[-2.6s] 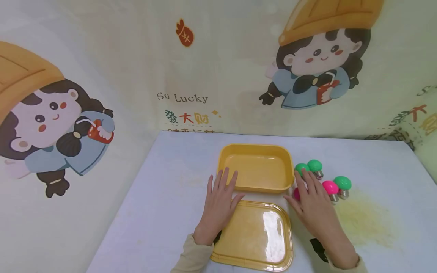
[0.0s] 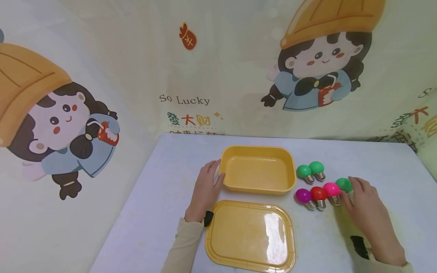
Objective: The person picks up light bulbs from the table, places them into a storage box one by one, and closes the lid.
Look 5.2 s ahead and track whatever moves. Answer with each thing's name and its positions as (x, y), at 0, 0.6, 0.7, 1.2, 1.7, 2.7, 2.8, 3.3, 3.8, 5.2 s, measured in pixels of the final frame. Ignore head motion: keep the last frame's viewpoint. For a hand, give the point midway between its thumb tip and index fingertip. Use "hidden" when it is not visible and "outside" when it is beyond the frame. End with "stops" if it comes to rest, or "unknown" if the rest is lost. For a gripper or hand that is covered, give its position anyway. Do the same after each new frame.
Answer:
green light bulb: (345, 186) (345, 186) (345, 185) (345, 185) (344, 184) (345, 182) (345, 181) (340, 171) (324, 168) (284, 161)
right hand: (349, 190) (351, 189) (350, 188) (349, 188) (348, 187) (348, 185) (348, 184) (343, 175) (327, 171) (285, 162)

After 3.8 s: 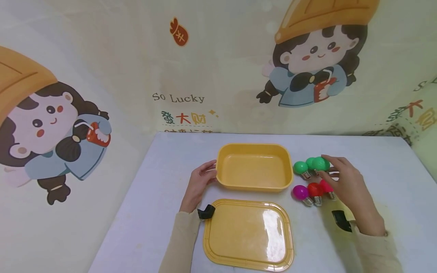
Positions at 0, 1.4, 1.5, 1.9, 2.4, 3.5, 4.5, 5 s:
green light bulb: (321, 165) (281, 159) (279, 159) (271, 157) (263, 156) (243, 157) (234, 159) (231, 161)
right hand: (324, 167) (282, 160) (280, 160) (272, 158) (262, 158) (241, 159) (232, 159) (231, 161)

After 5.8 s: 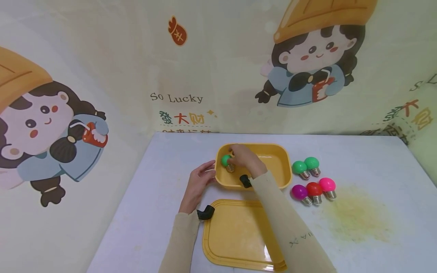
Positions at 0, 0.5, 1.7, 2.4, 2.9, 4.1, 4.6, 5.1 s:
right hand: (228, 157) (230, 156) (251, 159) (267, 162) (281, 164) (318, 173) (325, 180) (329, 185)

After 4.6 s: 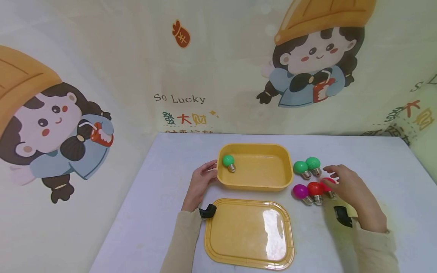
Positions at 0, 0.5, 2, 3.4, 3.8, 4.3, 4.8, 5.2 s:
pink light bulb: (328, 187) (328, 187) (322, 175) (288, 162) (280, 160) (273, 159) (266, 157) (259, 157)
right hand: (326, 179) (330, 184) (323, 176) (287, 164) (280, 162) (273, 160) (265, 157) (257, 156)

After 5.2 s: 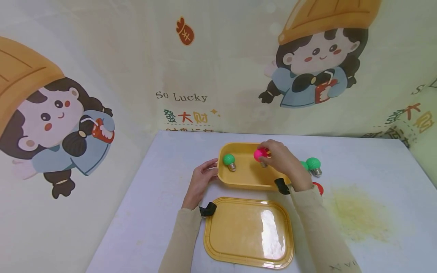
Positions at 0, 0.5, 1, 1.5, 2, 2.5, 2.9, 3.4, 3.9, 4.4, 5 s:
pink light bulb: (261, 156) (253, 155) (248, 155) (245, 157) stops
right hand: (259, 156) (251, 154) (245, 155) (242, 157) (241, 158) (240, 157) (240, 155) (248, 157) (261, 162) (272, 167) (283, 171)

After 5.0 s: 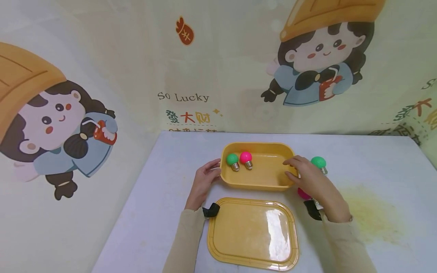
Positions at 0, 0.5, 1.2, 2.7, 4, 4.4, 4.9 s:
red light bulb: (320, 191) (320, 191) (320, 191) (320, 189) (307, 174) (297, 170) (280, 169)
right hand: (286, 171) (297, 173) (310, 180) (316, 191) (303, 175) (293, 171) (277, 169)

